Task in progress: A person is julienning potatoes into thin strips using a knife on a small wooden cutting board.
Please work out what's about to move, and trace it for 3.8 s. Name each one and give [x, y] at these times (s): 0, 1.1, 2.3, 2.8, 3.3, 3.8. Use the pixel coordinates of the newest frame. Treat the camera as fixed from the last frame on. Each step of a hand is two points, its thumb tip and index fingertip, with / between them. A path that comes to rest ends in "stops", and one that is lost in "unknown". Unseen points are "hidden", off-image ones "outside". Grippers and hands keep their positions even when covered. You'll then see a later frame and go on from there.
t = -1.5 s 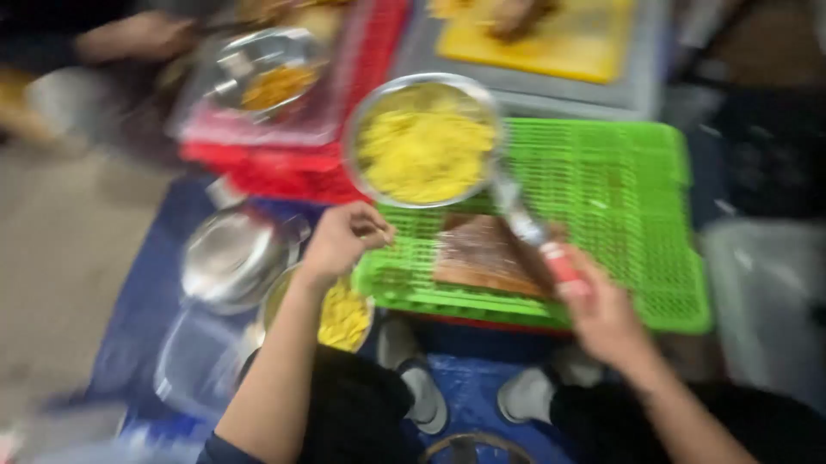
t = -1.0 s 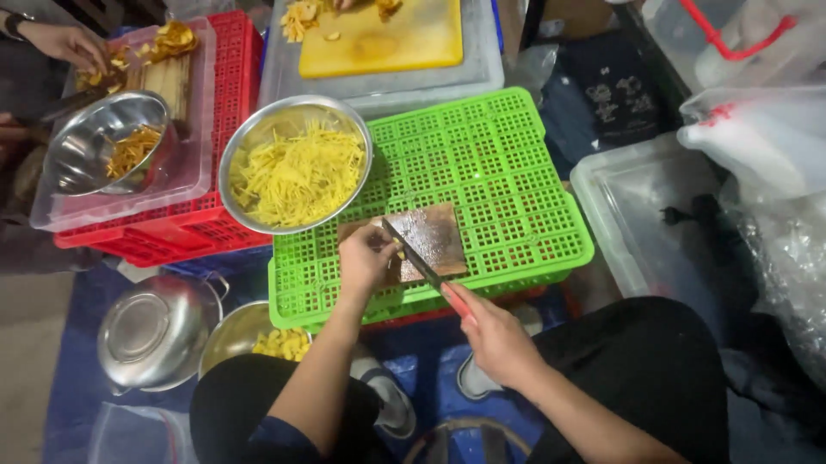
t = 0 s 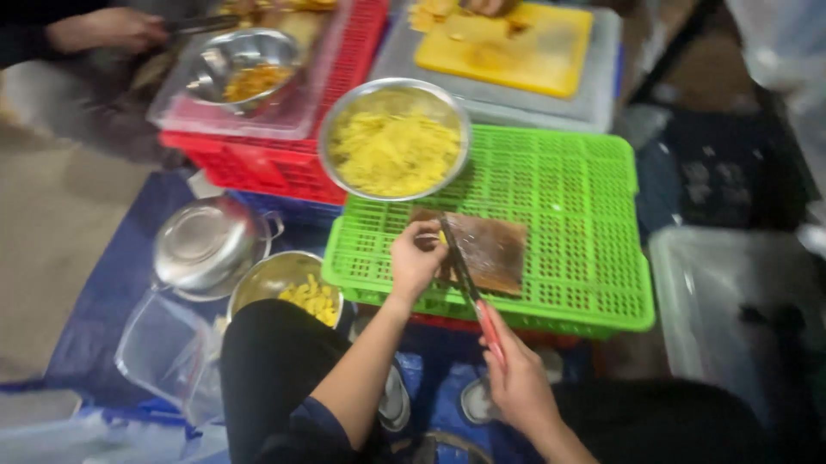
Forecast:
red-handled knife: [470, 286] [549, 217] hidden hidden hidden [533, 288]
small yellow potato scrap: [441, 238] [256, 241] hidden hidden hidden hidden
left hand: [442, 248]/[438, 229] [243, 243]/[238, 239] [186, 320]/[191, 320] [221, 350]/[217, 355] unknown
right hand: [491, 360]/[487, 307] [565, 245]/[551, 246] unknown

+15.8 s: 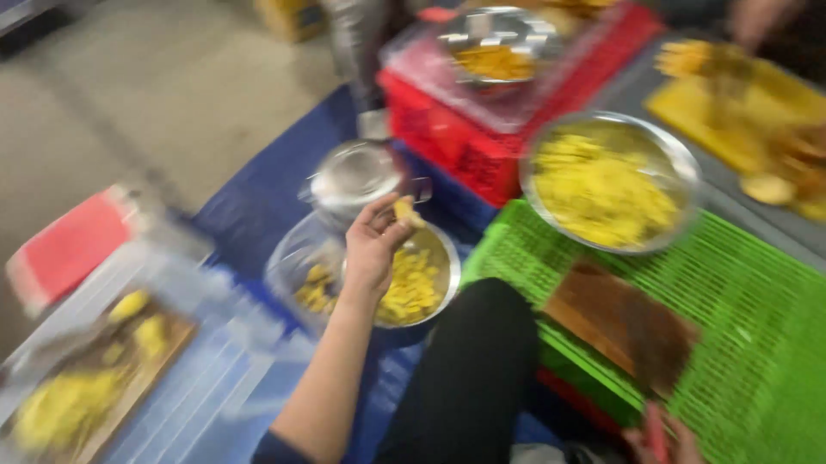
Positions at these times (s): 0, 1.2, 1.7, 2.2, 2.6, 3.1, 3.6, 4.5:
red-handled knife: [648, 387] [623, 355] [603, 356] [599, 356] [598, 350] [617, 352] [623, 361] [659, 368]
oblong potato chunk: [408, 213] [602, 326] [602, 321] [601, 323] [598, 320] [597, 321] [606, 326] [622, 334]
thin potato slice: hidden hidden hidden hidden hidden hidden [637, 330] [671, 359]
left hand: [410, 228]/[397, 200] [593, 327]/[597, 318] [592, 325]/[596, 317] [593, 324]/[598, 315] [594, 324]/[598, 315] [594, 324]/[598, 314] [611, 320]/[622, 316] [569, 276]/[603, 260]
right hand: [639, 451]/[661, 421] [626, 428]/[647, 382] [604, 436]/[622, 386] [602, 439]/[622, 385] [601, 417]/[615, 370] [624, 418]/[637, 373] [633, 428]/[632, 379] [661, 425]/[684, 388]

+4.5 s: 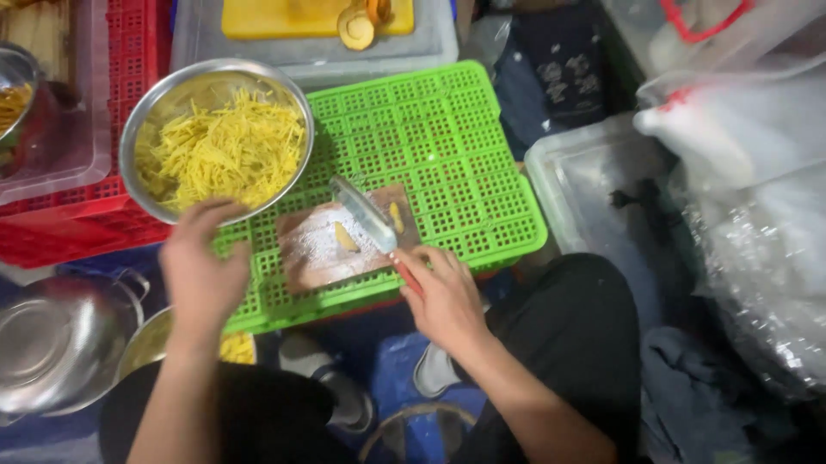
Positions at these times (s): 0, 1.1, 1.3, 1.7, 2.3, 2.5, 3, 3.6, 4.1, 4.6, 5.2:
red-handled knife: [385, 241] [397, 242] [397, 242] [378, 247] [390, 243] [393, 244] [398, 250] [405, 240] [403, 248] stops
left hand: [238, 247]/[248, 206] [236, 220]/[248, 189] [271, 240]/[266, 211] [347, 247]/[336, 234] [355, 280]/[355, 275] [354, 277]/[352, 285] [185, 332]/[183, 325] [167, 322]/[167, 319] [387, 288]/[388, 274] [393, 281]/[392, 278] [294, 257]/[291, 246]
right hand: [402, 294]/[392, 252] [227, 318]/[248, 262] [343, 299]/[361, 249] [401, 309]/[401, 260] [407, 292]/[410, 257] [412, 289]/[415, 256] [418, 291]/[419, 260] [423, 282]/[423, 253] [429, 287]/[426, 261] stops

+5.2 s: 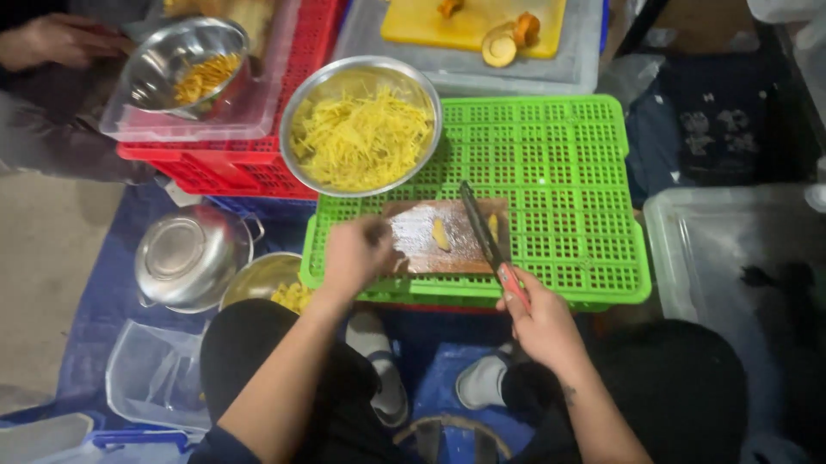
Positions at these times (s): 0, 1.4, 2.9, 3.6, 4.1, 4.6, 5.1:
red-handled knife: [494, 255] [474, 269] [447, 258] [446, 261] [448, 263] [443, 253] [443, 262]
left hand: [388, 244]/[387, 234] [430, 265]/[424, 250] [426, 241]/[426, 235] stops
right hand: [509, 301]/[509, 275] [491, 323]/[490, 277] [463, 333]/[461, 283] [467, 342]/[459, 288] [471, 351]/[458, 288] [465, 329]/[450, 278] [457, 326]/[452, 274]

